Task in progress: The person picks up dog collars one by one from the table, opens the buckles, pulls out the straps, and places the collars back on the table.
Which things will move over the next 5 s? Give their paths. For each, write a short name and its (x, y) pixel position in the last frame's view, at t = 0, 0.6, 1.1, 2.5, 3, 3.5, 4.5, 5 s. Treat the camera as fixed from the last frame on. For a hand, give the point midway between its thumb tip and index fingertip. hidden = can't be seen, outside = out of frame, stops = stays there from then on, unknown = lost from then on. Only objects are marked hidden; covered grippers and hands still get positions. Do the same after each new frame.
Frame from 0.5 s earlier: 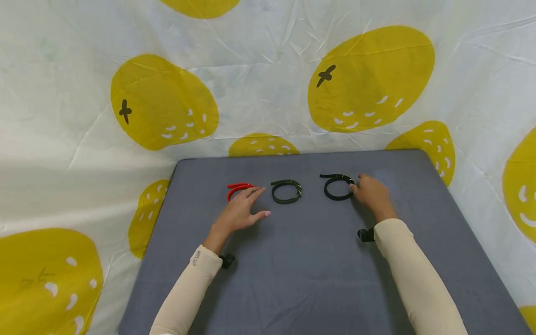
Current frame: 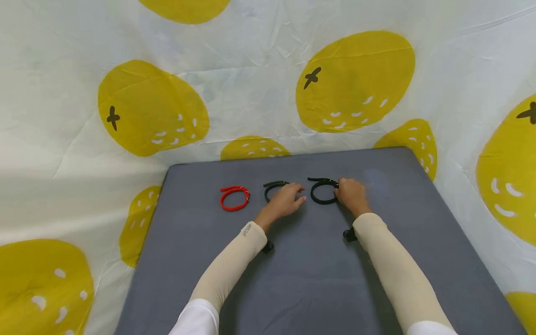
black dog collar: (324, 191) (311, 210) (302, 214) (270, 238) stops
left hand: (312, 195) (316, 199) (308, 202) (281, 234) (281, 232) (282, 236) stops
right hand: (345, 190) (327, 207) (319, 207) (289, 236) (291, 234) (292, 238) (290, 244) (294, 238)

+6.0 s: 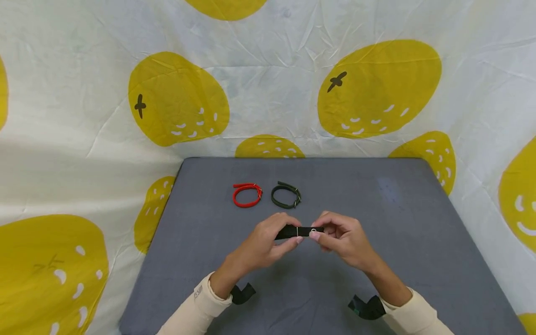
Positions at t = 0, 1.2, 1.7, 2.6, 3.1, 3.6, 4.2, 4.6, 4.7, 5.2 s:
left hand: (307, 236) (305, 234) (301, 233) (299, 232) (298, 228) (300, 233) (302, 232) (301, 226) (300, 225) (304, 231)
right hand: (320, 235) (314, 231) (313, 229) (315, 220) (313, 222) (305, 228) (306, 227) (308, 224) (310, 223) (317, 217)

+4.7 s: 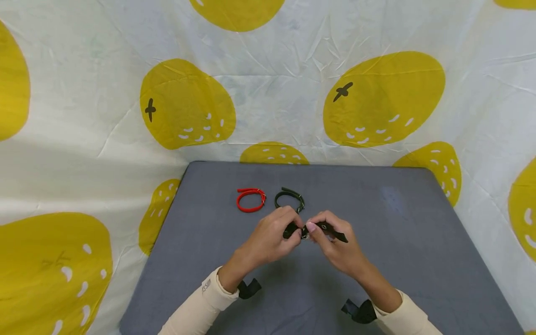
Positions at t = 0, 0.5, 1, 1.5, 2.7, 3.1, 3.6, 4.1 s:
black dog collar: (305, 232) (308, 228) (304, 231) (299, 231) (292, 234) (293, 232) (295, 236) (294, 239)
left hand: (306, 230) (309, 236) (309, 239) (307, 234) (320, 248) (318, 246) (314, 243) (313, 247)
right hand: (315, 228) (322, 223) (319, 229) (323, 232) (320, 243) (322, 242) (328, 242) (321, 241)

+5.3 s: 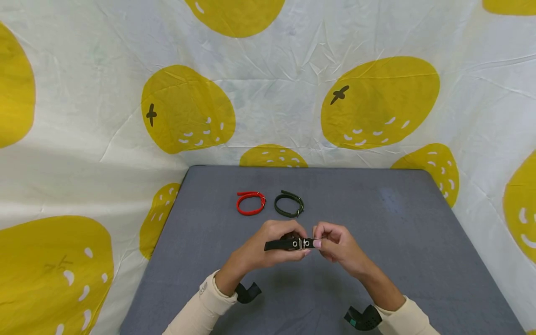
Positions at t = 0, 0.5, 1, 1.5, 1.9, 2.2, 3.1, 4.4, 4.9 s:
left hand: (312, 251) (312, 252) (311, 250) (308, 249) (309, 250) (307, 247) (309, 246) (310, 246) (306, 240)

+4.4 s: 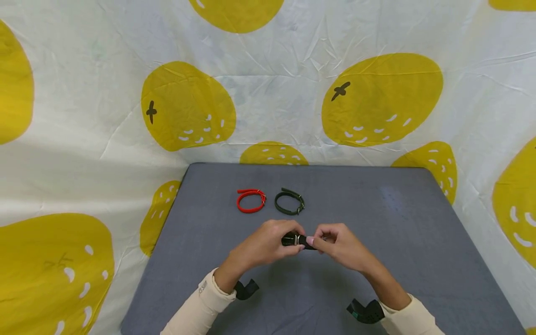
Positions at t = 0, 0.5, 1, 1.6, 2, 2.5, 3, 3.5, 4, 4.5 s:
black dog collar: (297, 240) (302, 238) (305, 235) (303, 219) (301, 233) (304, 245) (308, 268) (305, 275) stops
left hand: (310, 246) (306, 239) (296, 236) (264, 211) (244, 212) (239, 238) (244, 262) (238, 269) (234, 268) (234, 269)
right hand: (319, 246) (326, 241) (335, 232) (350, 217) (362, 210) (368, 232) (377, 261) (384, 285) stops

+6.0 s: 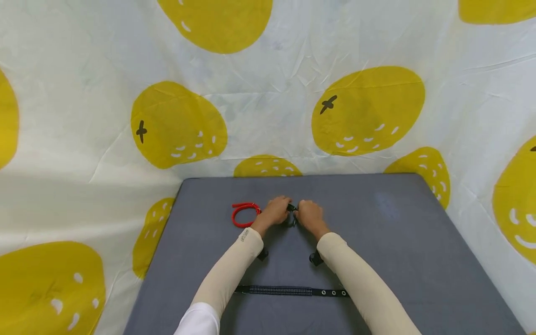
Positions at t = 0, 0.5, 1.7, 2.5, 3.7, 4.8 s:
dark green dog collar: (291, 214) (289, 220) (286, 224) (292, 246) (291, 247) (290, 252)
left hand: (296, 207) (289, 212) (287, 212) (303, 244) (298, 248) (299, 256)
right hand: (302, 214) (303, 217) (304, 213) (306, 246) (311, 250) (318, 257)

